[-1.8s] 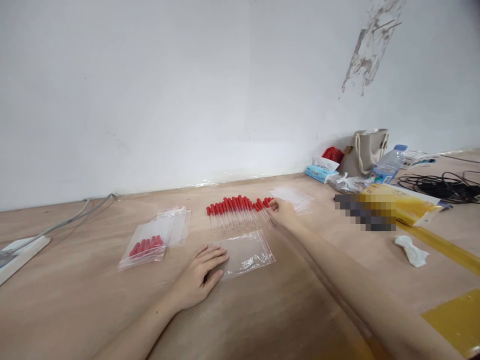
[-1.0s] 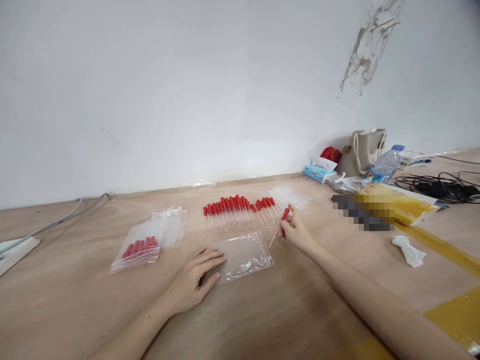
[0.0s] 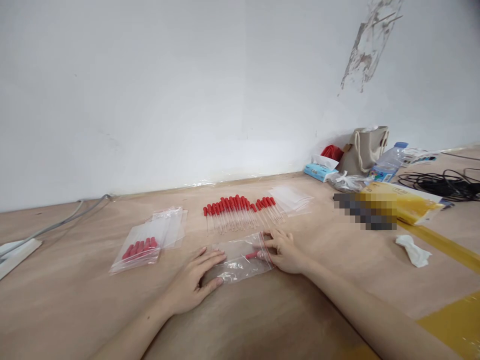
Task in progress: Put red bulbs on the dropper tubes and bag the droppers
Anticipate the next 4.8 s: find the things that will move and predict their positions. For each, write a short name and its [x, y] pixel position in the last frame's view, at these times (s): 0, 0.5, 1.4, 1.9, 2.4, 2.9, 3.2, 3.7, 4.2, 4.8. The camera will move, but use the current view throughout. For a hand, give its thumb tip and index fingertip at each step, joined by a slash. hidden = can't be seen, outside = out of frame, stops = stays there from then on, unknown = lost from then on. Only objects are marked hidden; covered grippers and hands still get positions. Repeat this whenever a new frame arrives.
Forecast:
dropper with red bulb: [257, 215] [260, 214] [277, 232] [253, 248] [244, 254] stops
dropper with red bulb: hidden hidden hidden hidden [266, 214] [265, 212] [269, 216] [284, 228] [273, 237] [243, 253]
left hand: [219, 281]/[228, 257] [218, 275]/[221, 269] [219, 275]/[227, 262] [219, 276]/[226, 255] stops
right hand: [260, 254]/[256, 249] [259, 212]/[259, 212] [279, 228]/[284, 224] [265, 248]/[262, 241] [270, 233]/[268, 232] [260, 210]/[260, 211] [269, 214]/[266, 211] [281, 225]/[292, 218] [276, 232]/[280, 229] [269, 237]/[264, 232]

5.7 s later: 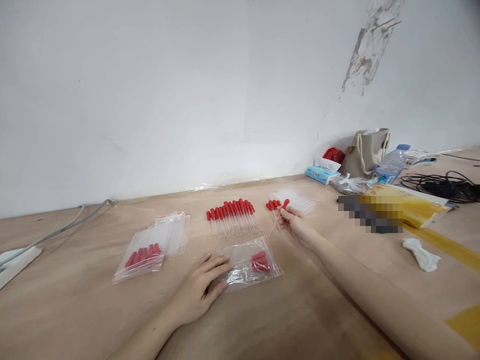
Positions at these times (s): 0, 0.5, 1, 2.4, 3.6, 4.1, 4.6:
dropper with red bulb: [279, 217] [279, 234] [250, 252] [245, 253] [245, 252] hidden hidden
dropper with red bulb: [273, 214] [273, 214] [273, 214] [284, 234] [283, 238] [262, 252] [252, 259]
right hand: [278, 208]/[278, 212] [284, 227]/[287, 226] [267, 249]/[263, 247] [283, 228]/[293, 218] [286, 235]/[293, 230] [271, 254]/[268, 251] [263, 248]/[271, 251]

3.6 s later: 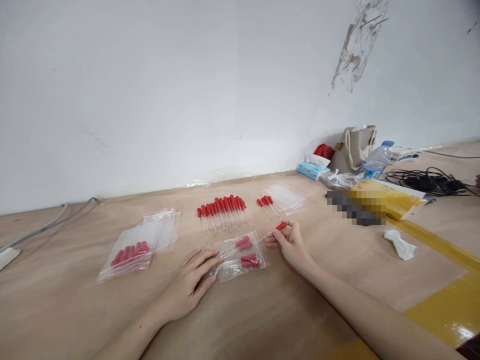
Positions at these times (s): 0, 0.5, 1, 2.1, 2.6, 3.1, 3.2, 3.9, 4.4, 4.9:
clear zip bag: [237, 256] [237, 256] [241, 261] [141, 241] [131, 248] [125, 249] stops
clear zip bag: [160, 228] [160, 228] [160, 228] hidden hidden [157, 218] [161, 212] [224, 260] [237, 278] [235, 279]
clear zip bag: hidden hidden hidden hidden hidden [157, 221] [161, 214] [212, 250] [211, 253] [215, 249]
dropper with red bulb: [271, 233] [251, 247] [241, 254] hidden hidden hidden hidden hidden hidden hidden
dropper with red bulb: [265, 210] [265, 210] [265, 210] [265, 210] [265, 210] [265, 210] [265, 210] [263, 209] [272, 219] [272, 233]
left hand: [213, 276]/[225, 261] [213, 276]/[223, 254] [212, 275]/[223, 254] [158, 236]/[152, 227] [155, 233]/[151, 233] [166, 220]/[168, 223] [173, 217]/[175, 217] [216, 287]/[224, 270] [218, 292]/[230, 273] [196, 250]/[190, 253]
right hand: [274, 230]/[282, 225] [260, 249]/[257, 246] [253, 243]/[261, 246] [255, 268]/[250, 264] [270, 237]/[267, 239] [270, 240]/[266, 242] [270, 240]/[266, 242] [260, 205]/[263, 205] [269, 209]/[276, 202] [268, 226]/[274, 219]

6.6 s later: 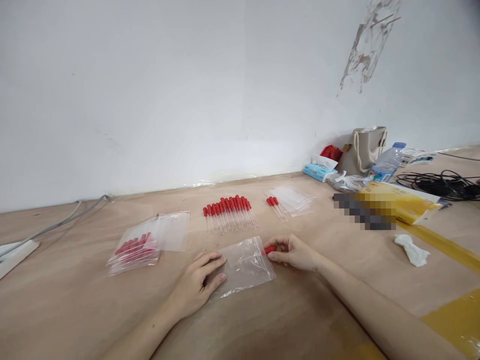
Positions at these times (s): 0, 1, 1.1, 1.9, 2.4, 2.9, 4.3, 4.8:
dropper with red bulb: [259, 255] [243, 265] stops
dropper with red bulb: [275, 209] [275, 209] [275, 209] [278, 226] [263, 242] [250, 253] [241, 257] [241, 256]
dropper with red bulb: hidden hidden hidden [270, 212] [270, 212] [270, 212] [286, 224] [274, 235]
right hand: [268, 256]/[265, 252] [262, 257]/[259, 260] [266, 239]/[264, 241] [278, 217]/[288, 199] [272, 234]/[272, 231] [263, 252]/[264, 247] [287, 215]/[295, 203] [275, 228]/[282, 219]

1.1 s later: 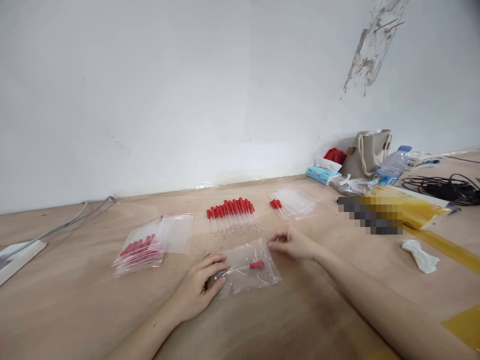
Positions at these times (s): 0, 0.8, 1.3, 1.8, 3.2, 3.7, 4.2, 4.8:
dropper with red bulb: [277, 212] [283, 228] [268, 245] [254, 255] [245, 260] [245, 259] [243, 255] hidden
dropper with red bulb: hidden [274, 214] [274, 214] [274, 214] [291, 227] [278, 238] [278, 239] [261, 257]
left hand: [223, 278]/[231, 267] [223, 279]/[232, 265] [224, 278]/[229, 256] [224, 279]/[228, 256] [225, 280]/[236, 266] [225, 279]/[236, 265] [225, 279]/[235, 263] [225, 278]/[234, 258]
right hand: [270, 241]/[269, 243] [283, 219]/[292, 202] [276, 237]/[276, 234] [267, 255]/[268, 250] [291, 218]/[300, 206] [279, 231]/[286, 222] [280, 236]/[287, 229] [269, 259]/[264, 254]

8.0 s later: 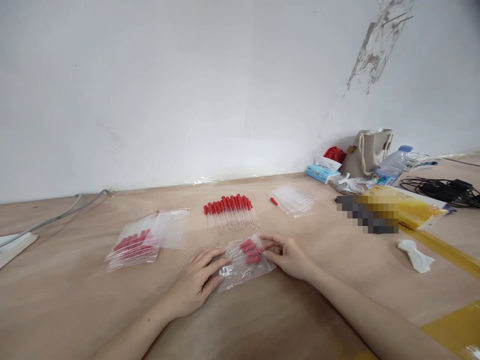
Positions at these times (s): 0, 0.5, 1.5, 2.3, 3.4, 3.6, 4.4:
dropper with red bulb: [281, 208] [280, 208] [285, 231] [272, 248] [257, 259] [249, 262] [248, 266]
right hand: [264, 253]/[257, 237] [276, 211]/[276, 209] [288, 223]/[293, 219] [277, 246]/[281, 243] [269, 247]/[269, 254] [269, 248]/[269, 254] [265, 262]/[272, 261]

